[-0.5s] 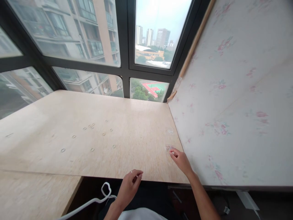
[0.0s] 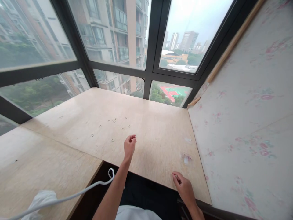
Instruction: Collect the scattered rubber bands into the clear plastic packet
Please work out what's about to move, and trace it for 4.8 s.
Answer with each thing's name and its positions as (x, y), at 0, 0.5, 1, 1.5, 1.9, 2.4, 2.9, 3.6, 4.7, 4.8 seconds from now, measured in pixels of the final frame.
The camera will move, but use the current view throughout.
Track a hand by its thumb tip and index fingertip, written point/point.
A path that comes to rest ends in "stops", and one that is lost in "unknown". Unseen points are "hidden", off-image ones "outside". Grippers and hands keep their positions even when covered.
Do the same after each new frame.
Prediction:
rubber band: (123, 128) (123, 128) (123, 129) (170, 145) (186, 153) (186, 155) hidden hidden hidden hidden
left hand: (135, 138)/(136, 136) (121, 130)/(122, 129) (122, 129)/(123, 130) (169, 140)/(167, 142) (181, 152)/(185, 155) (184, 155)/(186, 157) (163, 149)/(164, 151) (146, 153)/(148, 155) (142, 154)/(145, 156) (142, 154)/(145, 156)
right hand: (173, 175)/(171, 175) (173, 174)/(171, 173) (173, 173)/(172, 171) (175, 171)/(172, 170) (177, 172)/(173, 170) (178, 173)/(173, 171) (177, 173)/(173, 171) (155, 144)/(150, 152) (116, 122)/(116, 120) (117, 122)/(117, 120)

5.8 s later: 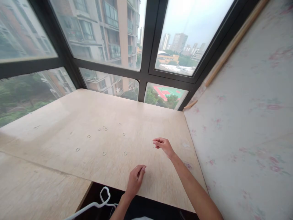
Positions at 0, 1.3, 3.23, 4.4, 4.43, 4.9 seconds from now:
rubber band: (104, 128) (104, 128) (106, 128) (188, 165) stops
left hand: (144, 168)/(147, 169) (149, 167)/(149, 167) (108, 127)/(107, 127) (190, 167)/(193, 168) (190, 167)/(193, 169) (190, 171)/(192, 170)
right hand: (154, 142)/(153, 142) (191, 173)/(186, 172) unknown

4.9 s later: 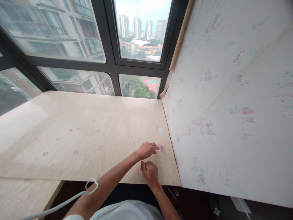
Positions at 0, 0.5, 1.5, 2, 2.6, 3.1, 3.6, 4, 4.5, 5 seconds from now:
rubber band: (58, 139) (58, 139) (58, 139) (56, 142) (67, 141) (81, 143) (115, 137) (147, 150) (158, 150) hidden
left hand: (157, 152)/(159, 151) (134, 150)/(136, 150) (106, 170)/(107, 172) unknown
right hand: (143, 161)/(141, 171) (142, 163)/(141, 172) (58, 147)/(60, 142) (50, 148)/(51, 144) (61, 147)/(63, 143) (76, 145)/(75, 144) (110, 136)/(112, 136) (146, 149)/(146, 148) (157, 151)/(157, 149) (151, 157)/(150, 156)

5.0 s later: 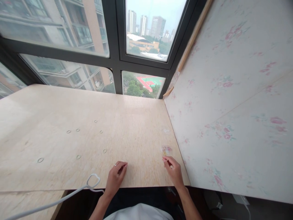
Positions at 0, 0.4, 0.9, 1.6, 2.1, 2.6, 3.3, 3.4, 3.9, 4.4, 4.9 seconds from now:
rubber band: (105, 151) (106, 150) (107, 150) (117, 152) (154, 150) (172, 151) hidden hidden hidden hidden hidden
rubber band: (101, 131) (101, 131) (101, 131) (101, 131) (101, 131) (101, 131) (101, 131) (101, 131) (101, 131) (99, 134) (111, 141)
left hand: (126, 165)/(127, 165) (104, 155)/(104, 151) (103, 153)/(107, 148) (113, 156)/(116, 154) (154, 151)/(155, 150) (174, 152)/(174, 152) (153, 149)/(153, 150) (146, 151)/(146, 151) (131, 159)/(134, 158) (128, 162)/(130, 166) (128, 162)/(132, 159)
right hand: (165, 160)/(162, 158) (155, 166)/(152, 164) (154, 166)/(152, 164) (154, 167)/(152, 165) (156, 165)/(152, 164) (159, 166)/(157, 170) (158, 165)/(154, 165) (157, 165)/(153, 164) (125, 142)/(122, 141) (95, 138)/(96, 135) (104, 143)/(107, 142)

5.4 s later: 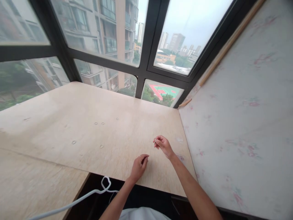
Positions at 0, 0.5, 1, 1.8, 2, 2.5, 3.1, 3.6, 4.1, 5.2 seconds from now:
rubber band: (154, 142) (189, 162) hidden hidden hidden hidden hidden hidden hidden hidden
rubber band: (102, 146) (102, 146) (102, 146) (103, 147) (104, 146) (142, 147) (182, 157) (186, 161) hidden hidden
left hand: (147, 158)/(149, 157) (149, 158)/(150, 156) (140, 154)/(141, 153) (102, 147)/(103, 147) (102, 146)/(104, 148) (142, 143)/(142, 143) (183, 157)/(185, 156) (188, 160)/(191, 162) (184, 156)/(185, 158) (129, 154)/(130, 158)
right hand: (155, 140)/(156, 141) (191, 161)/(191, 161) (182, 172)/(181, 171) (176, 172)/(176, 173) (176, 171)/(176, 173) (178, 170)/(176, 171) (181, 171)/(177, 172) (182, 172)/(178, 174) (183, 172)/(178, 175) (119, 126)/(117, 122)

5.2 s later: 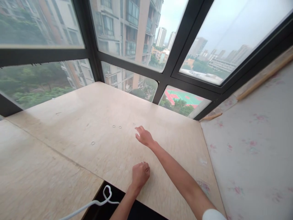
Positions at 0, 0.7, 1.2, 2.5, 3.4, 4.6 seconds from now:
rubber band: (134, 124) (136, 134) (163, 157) hidden hidden hidden
rubber band: (114, 126) (114, 126) (114, 126) (114, 126) (110, 127) (178, 145)
left hand: (144, 168)/(146, 172) (144, 166)/(146, 171) (145, 165)/(145, 170) (151, 164)/(149, 169) (112, 130)/(113, 127) (184, 146)/(180, 146)
right hand: (138, 134)/(136, 129) (135, 133)/(136, 132) (164, 153)/(166, 157) (202, 205)/(197, 201) (200, 204)/(196, 198) (204, 204)/(197, 197)

